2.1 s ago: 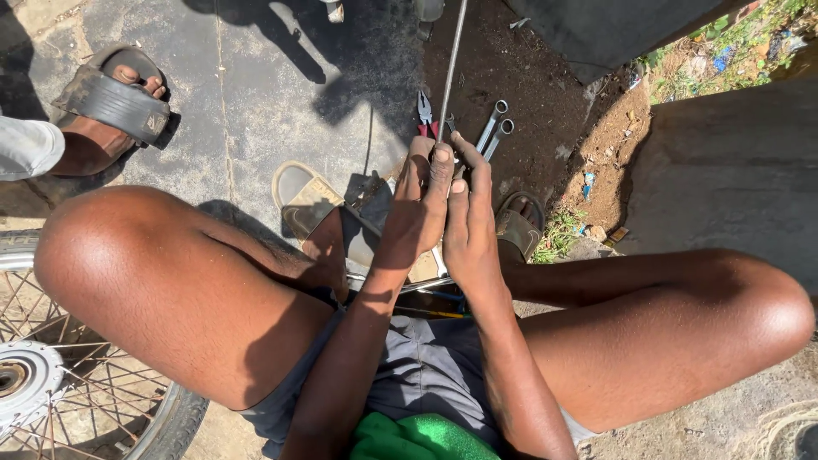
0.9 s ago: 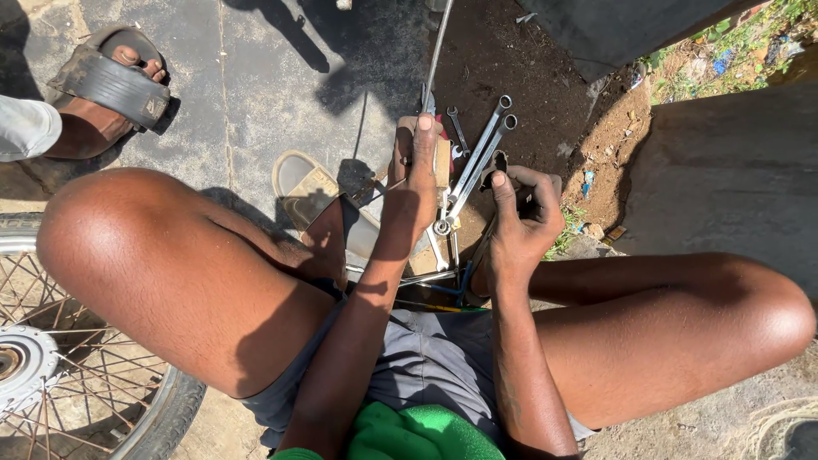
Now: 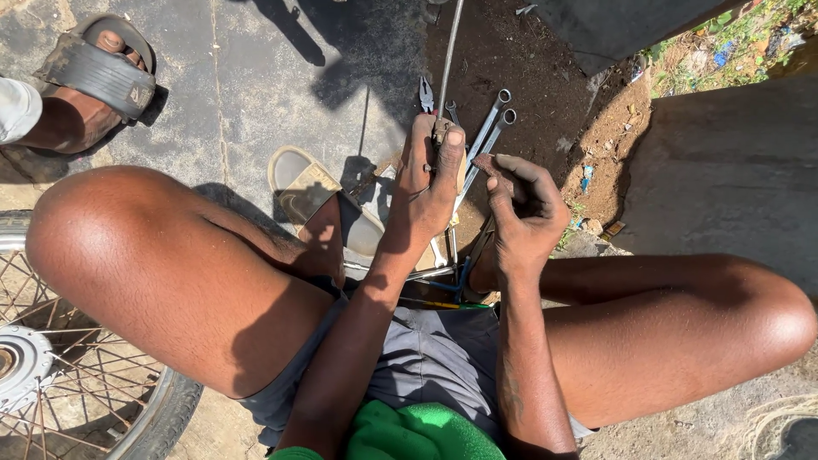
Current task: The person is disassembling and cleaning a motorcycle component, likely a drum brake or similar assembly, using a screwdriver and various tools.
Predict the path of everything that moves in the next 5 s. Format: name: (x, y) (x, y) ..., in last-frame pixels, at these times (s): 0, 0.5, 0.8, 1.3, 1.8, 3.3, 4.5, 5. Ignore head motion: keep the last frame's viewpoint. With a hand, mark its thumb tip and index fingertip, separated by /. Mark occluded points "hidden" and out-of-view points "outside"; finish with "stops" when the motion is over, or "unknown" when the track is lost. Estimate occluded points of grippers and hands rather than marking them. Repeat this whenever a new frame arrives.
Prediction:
round drum brake plate with shoes and rod: (442, 156) (441, 157) (446, 159) (448, 170) (436, 169) (426, 166) (430, 165) (441, 166)
small reddish piece of sandpaper: (496, 172) (474, 175) (469, 169) (467, 156) hidden hidden hidden hidden
left hand: (455, 134)/(454, 139) (457, 135)/(454, 143) (447, 134)/(462, 139) (441, 147)/(471, 130) (416, 147)/(454, 142) (393, 139)/(441, 137) (402, 135)/(440, 137) (414, 141)/(430, 125)
right hand: (489, 180)/(506, 160) (484, 195)/(473, 183) (484, 175)/(468, 167) (482, 172)/(464, 161) (463, 181)/(444, 175) (448, 179)/(434, 172) (443, 186)/(437, 192) (462, 162)/(459, 172)

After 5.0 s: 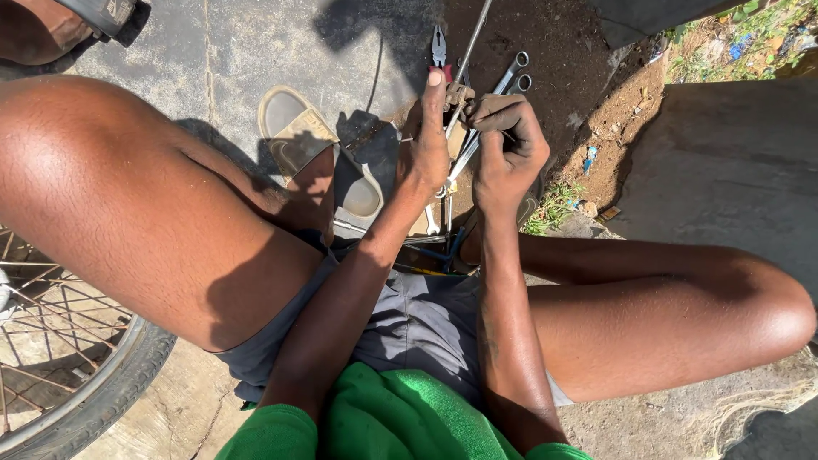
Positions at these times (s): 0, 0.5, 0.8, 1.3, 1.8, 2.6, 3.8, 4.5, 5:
round drum brake plate with shoes and rod: (456, 121) (448, 119) (447, 113) (447, 114) (439, 111) (451, 129) (427, 109) (443, 109) (445, 107)
left hand: (431, 87)/(446, 73) (421, 80)/(460, 96) (407, 70)/(428, 58) (423, 74)/(443, 62) (395, 48)/(457, 65) (404, 54)/(472, 65) (366, 39)/(448, 59) (411, 53)/(452, 40) (421, 51)/(459, 52)
right hand: (481, 119)/(478, 130) (469, 131)/(464, 142) (485, 119)/(496, 92) (462, 155)/(447, 111) (495, 146)/(497, 115) (494, 145)/(474, 106) (483, 164)/(474, 124) (447, 141)/(466, 116) (449, 138)/(449, 145)

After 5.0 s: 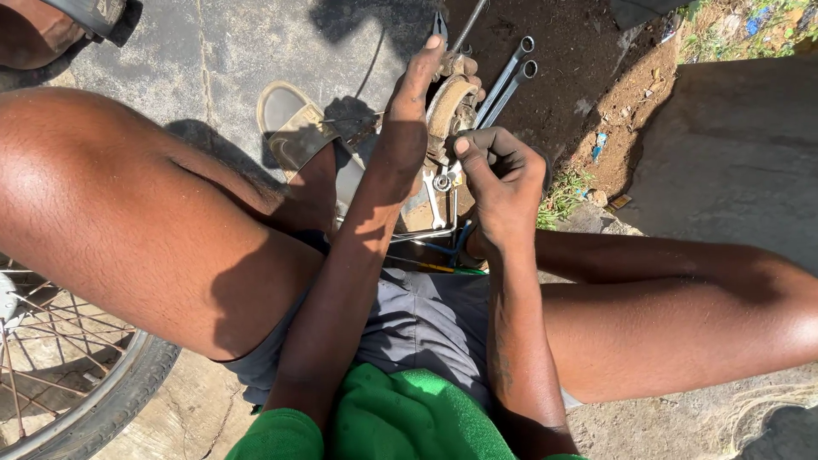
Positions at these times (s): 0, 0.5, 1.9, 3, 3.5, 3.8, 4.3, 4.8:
round drum brake plate with shoes and rod: (451, 110) (446, 110) (449, 110) (480, 112) (468, 109) (471, 108) (473, 106) (468, 102)
left hand: (427, 53)/(466, 53) (418, 44)/(468, 52) (421, 53)/(466, 50) (492, 92)/(455, 50) (428, 55)/(487, 55) (490, 115)/(465, 39) (453, 71)/(479, 56) (450, 70)/(467, 35)
right hand: (456, 142)/(456, 149) (641, 128)/(629, 140) (571, 106)/(580, 106) (465, 143)/(466, 132) (541, 132)/(531, 127) (470, 138)/(475, 133) (461, 139)/(464, 133) (484, 133)/(482, 131)

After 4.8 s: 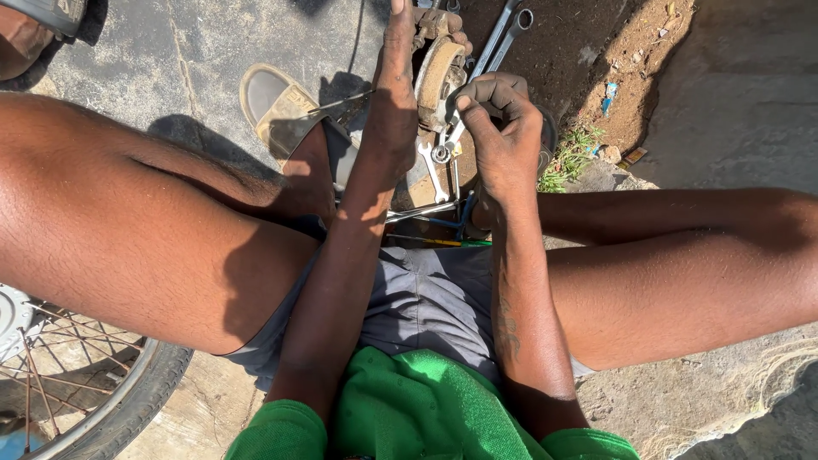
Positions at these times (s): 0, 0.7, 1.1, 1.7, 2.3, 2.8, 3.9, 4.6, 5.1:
round drum brake plate with shoes and rod: (438, 77) (445, 78) (441, 78) (437, 84) (438, 82) (440, 80) (396, 66) (324, 55) (311, 48)
left hand: (412, 43)/(429, 4) (458, 83)/(419, 16) (426, 78)/(425, 12) (399, 37)/(448, 20) (389, 32)/(453, 24) (426, 56)/(449, 39) (299, 22)/outside (252, 55)/(306, 26) (255, 65)/(300, 31)
right hand: (461, 108)/(459, 106) (438, 112)/(447, 103) (437, 107)/(446, 106) (435, 111)/(452, 102) (445, 108)/(457, 98) (438, 112)/(447, 108) (571, 68)/(557, 107) (408, 200)/(409, 209) (383, 201)/(384, 182)

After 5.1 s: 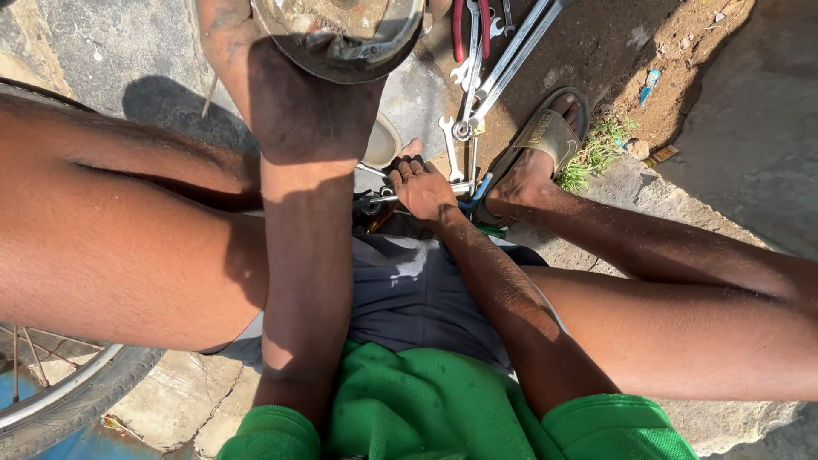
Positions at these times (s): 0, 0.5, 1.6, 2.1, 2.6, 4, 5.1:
round drum brake plate with shoes and rod: (340, 19) (329, 22) (492, 57) hidden hidden (418, 17) (398, 8)
green and yellow screwdriver: (486, 227) (486, 227) hidden hidden hidden (453, 181) (530, 124)
left hand: (266, 37)/outside (256, 27)/outside (421, 48)/(480, 25) (651, 57)/(659, 57) outside (361, 14)/(392, 4) outside
right hand: (395, 182)/(398, 160) (389, 218)/(379, 206) (443, 104)/(451, 93) (479, 180)/(479, 168) (466, 196)/(463, 176) (477, 176)/(493, 154) (525, 143)/(513, 156)

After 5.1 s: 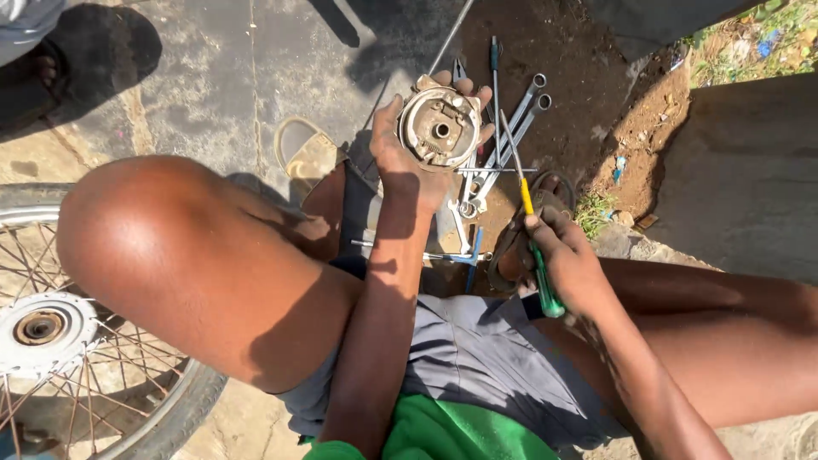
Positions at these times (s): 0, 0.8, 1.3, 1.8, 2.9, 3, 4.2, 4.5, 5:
round drum brake plate with shoes and rod: (440, 128) (503, 160) (490, 151) (495, 153) (504, 166) (512, 165) (498, 166) stops
green and yellow screwdriver: (532, 225) (502, 268) (482, 276) (482, 271) (475, 292) (481, 281) (499, 288) (505, 284) (507, 280)
left hand: (392, 108)/(446, 88) (468, 116)/(507, 118) (432, 108)/(497, 110) (438, 132)/(495, 120) (449, 119)/(513, 125) (450, 122)/(515, 127) (471, 127)/(519, 128) (464, 124)/(516, 131) (467, 114)/(524, 133)
right hand: (528, 228)/(518, 236) (499, 300)/(506, 252) (471, 331)/(496, 256) (465, 325)/(482, 250) (470, 332)/(487, 261) (469, 330)/(488, 259) (490, 335)/(504, 261) (498, 334)/(510, 259) (499, 331)/(510, 260)

